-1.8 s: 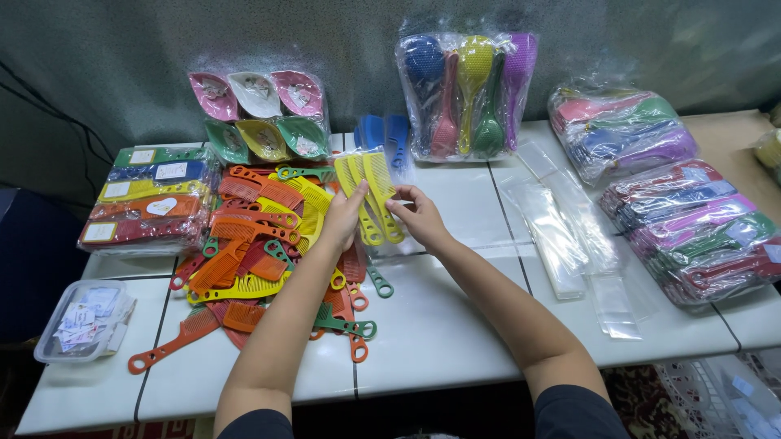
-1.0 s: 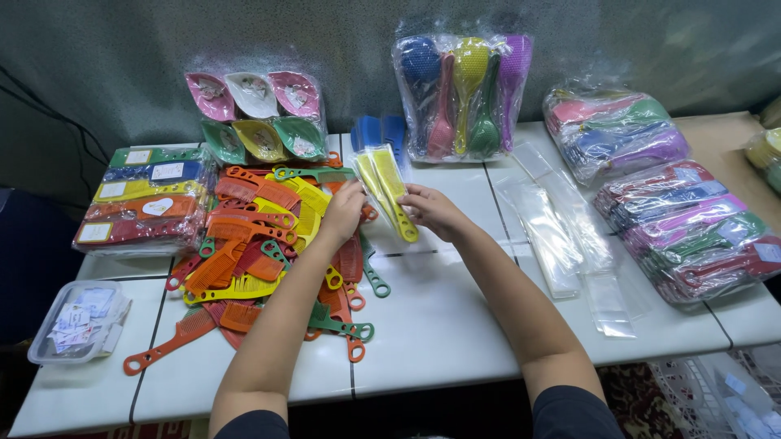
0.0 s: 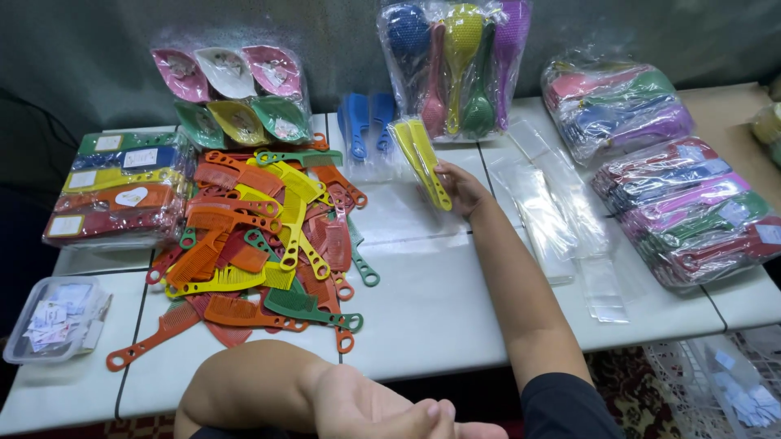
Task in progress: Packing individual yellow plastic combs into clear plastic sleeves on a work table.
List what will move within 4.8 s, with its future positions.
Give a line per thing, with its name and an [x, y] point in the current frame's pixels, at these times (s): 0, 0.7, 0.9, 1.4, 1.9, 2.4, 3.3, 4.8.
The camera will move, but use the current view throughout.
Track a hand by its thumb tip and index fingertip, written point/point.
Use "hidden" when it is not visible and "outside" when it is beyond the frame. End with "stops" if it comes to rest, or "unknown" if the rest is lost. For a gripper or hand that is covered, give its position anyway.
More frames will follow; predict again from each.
bunch of sleeved yellow combs: [422, 163] [417, 160] [417, 164] [420, 162] [417, 160] [416, 154] [387, 161] [405, 169]
left hand: [495, 430]/[456, 399] outside outside outside [429, 214]/[455, 188] [399, 176]/[401, 167] [389, 184]/[386, 157] [505, 408]/[465, 392]
right hand: [434, 170]/[421, 160] [428, 169]/[415, 157] [428, 170]/[414, 158] [430, 170]/[416, 158] [432, 164]/[418, 158] [436, 158]/[417, 169] [403, 164]/[394, 147] [413, 174]/[412, 167]

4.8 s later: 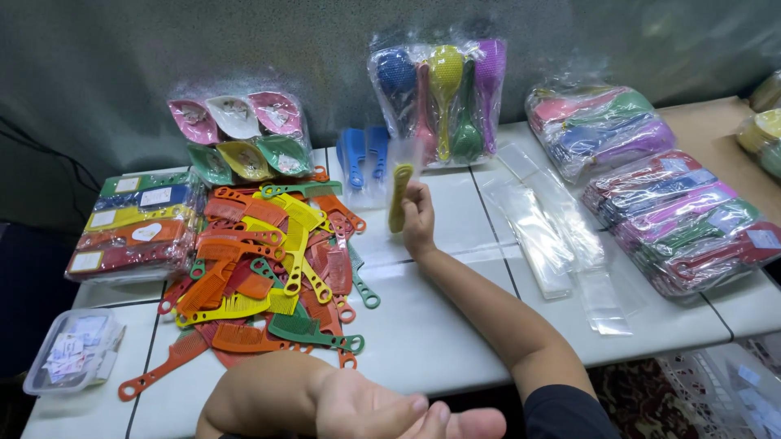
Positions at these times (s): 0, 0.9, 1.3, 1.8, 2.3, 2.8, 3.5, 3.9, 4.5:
bunch of sleeved yellow combs: [399, 198] [402, 199] [404, 202] [406, 194] [408, 192] [411, 200] stops
left hand: [498, 424]/[454, 407] outside [421, 411]/[441, 394] [399, 215]/[389, 209] [409, 215]/[390, 210] [417, 214]/[402, 206] [413, 207]/[396, 194] [411, 203]/[399, 194] [414, 205]/[407, 192]
right hand: [407, 201]/[405, 195] [418, 203]/[407, 194] [419, 207]/[409, 201] [424, 208]/[404, 200] [421, 172]/[431, 187] [416, 191]/[422, 185] stops

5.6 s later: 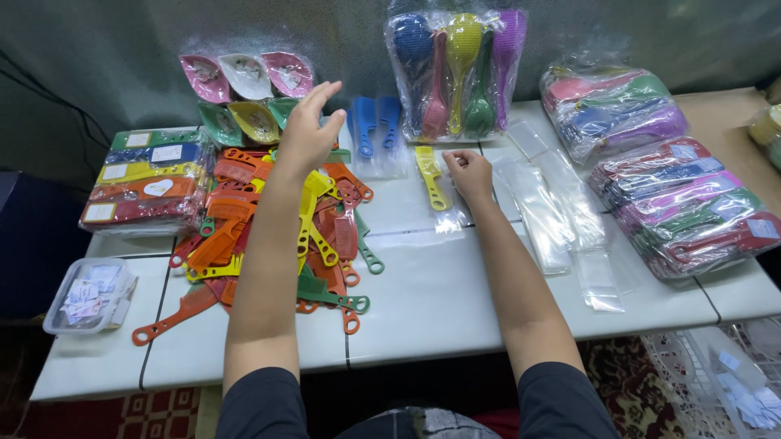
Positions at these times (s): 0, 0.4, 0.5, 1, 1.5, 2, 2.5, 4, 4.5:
left hand: [343, 117]/[343, 87] [318, 230]/[285, 181] [312, 234]/[286, 187] [267, 237]/[249, 204] [265, 215]/[262, 202] [280, 204]/[267, 182] [305, 208]/[280, 179] [290, 203]/[286, 184] [296, 201]/[296, 188]
right hand: [445, 154]/[449, 156] [457, 151]/[457, 154] [458, 151]/[458, 156] [469, 155]/[467, 158] [477, 154]/[473, 155] [478, 153]/[475, 153] [478, 154]/[475, 153] [508, 174]/[526, 165] [505, 161]/[517, 143]

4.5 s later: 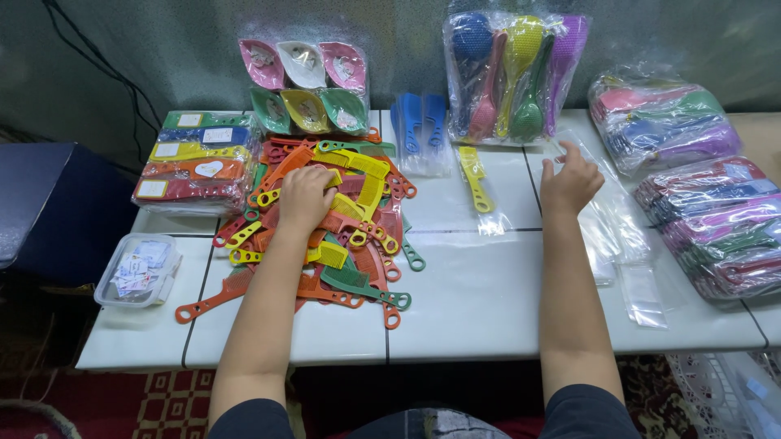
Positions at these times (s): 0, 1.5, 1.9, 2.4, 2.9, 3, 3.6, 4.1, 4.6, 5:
yellow plastic comb: [331, 179] [334, 177] [326, 179] [307, 172] [363, 196] [360, 195] [362, 199] [361, 201] [366, 224] [383, 235]
clear plastic sleeve: [555, 165] [491, 168] [499, 157] [499, 157] [481, 159] [476, 164] [423, 191] [423, 192] [423, 192] [429, 190]
left hand: [336, 188]/[337, 175] [331, 176]/[334, 174] [333, 171]/[338, 169] [329, 162]/[327, 162] [391, 206]/[381, 181] [390, 204]/[379, 178] [396, 209]/[382, 171] [394, 209]/[384, 173] [354, 182]/[381, 179] [385, 199]/[394, 197]
right hand: [546, 163]/[561, 146] [505, 156]/[494, 158] [510, 156]/[499, 158] [508, 158]/[496, 161] [495, 162]/[483, 166] [499, 160]/[479, 165] [416, 203]/[409, 188] [418, 202]/[411, 187] [419, 199]/[409, 188] [423, 197]/[418, 184]

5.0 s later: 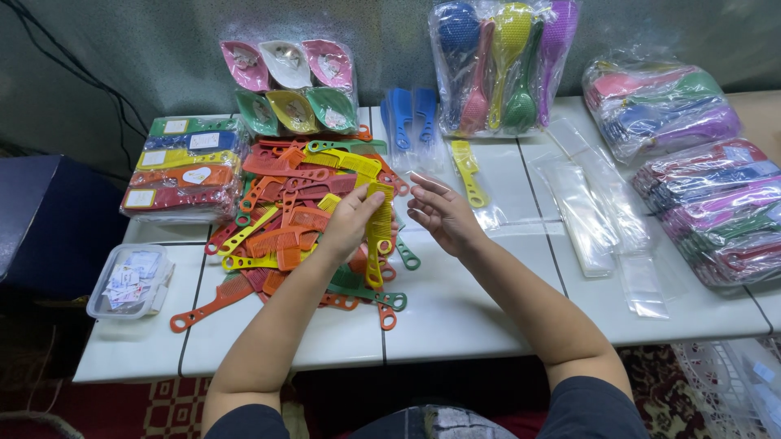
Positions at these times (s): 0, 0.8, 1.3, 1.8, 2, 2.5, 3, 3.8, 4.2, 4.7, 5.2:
yellow plastic comb: [377, 232] [375, 220] [384, 217] [393, 187] [389, 185] [397, 190] [400, 189] [451, 199] [458, 203] [476, 220] [493, 190]
clear plastic sleeve: [422, 184] [422, 184] [418, 192] [451, 173] [455, 175] [450, 194] [457, 198] [462, 207] [464, 209] [475, 224] [493, 191]
left hand: [377, 195]/[387, 193] [380, 199]/[391, 187] [391, 207]/[401, 180] [364, 209]/[371, 197] [358, 197]/[363, 188] [365, 194]/[363, 177] [354, 183]/[344, 173] [375, 196]/[383, 190] [380, 204]/[390, 192] [392, 217]/[406, 213] [365, 192]/[388, 190]
right hand: [416, 192]/[411, 178] [414, 193]/[412, 180] [404, 202]/[404, 184] [441, 175]/[442, 161] [433, 182]/[434, 166] [413, 205]/[422, 158] [410, 213]/[419, 166] [402, 217]/[413, 174] [402, 216]/[413, 175] [392, 231]/[398, 193] [432, 204]/[439, 184]

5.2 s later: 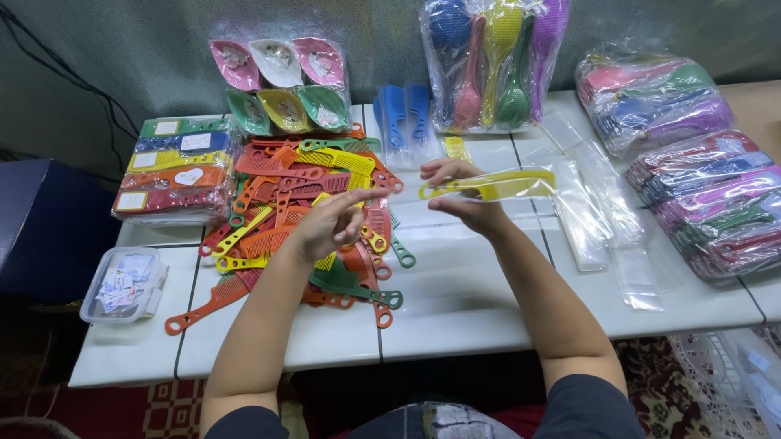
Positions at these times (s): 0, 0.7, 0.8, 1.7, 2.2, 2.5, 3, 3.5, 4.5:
yellow plastic comb: [488, 185] [444, 171] [440, 176] [428, 208] stops
clear plastic sleeve: [488, 187] [445, 177] [441, 181] [428, 218] stops
yellow plastic comb: [358, 185] [358, 185] [356, 202] [356, 194] [315, 151] [283, 148] [278, 169] [280, 179] [280, 179]
yellow plastic comb: hidden [349, 221] [349, 221] [349, 221] [349, 221] [349, 221] [349, 221] [352, 229] [347, 241]
left hand: [359, 190]/[383, 188] [344, 227]/[346, 217] [340, 225]/[340, 225] [344, 217]/[336, 216] [308, 179]/[309, 171] [290, 178]/[285, 158] [287, 194]/[284, 181] [352, 206]/[346, 204] [344, 207]/[362, 193]
right hand: [427, 201]/[434, 181] [432, 214]/[442, 211] [430, 215]/[439, 214] [524, 168]/[529, 157] [541, 182]/[553, 165] [547, 163]/[549, 163] [520, 169]/[522, 167] [531, 179]/[533, 173] [544, 158]/[547, 155]

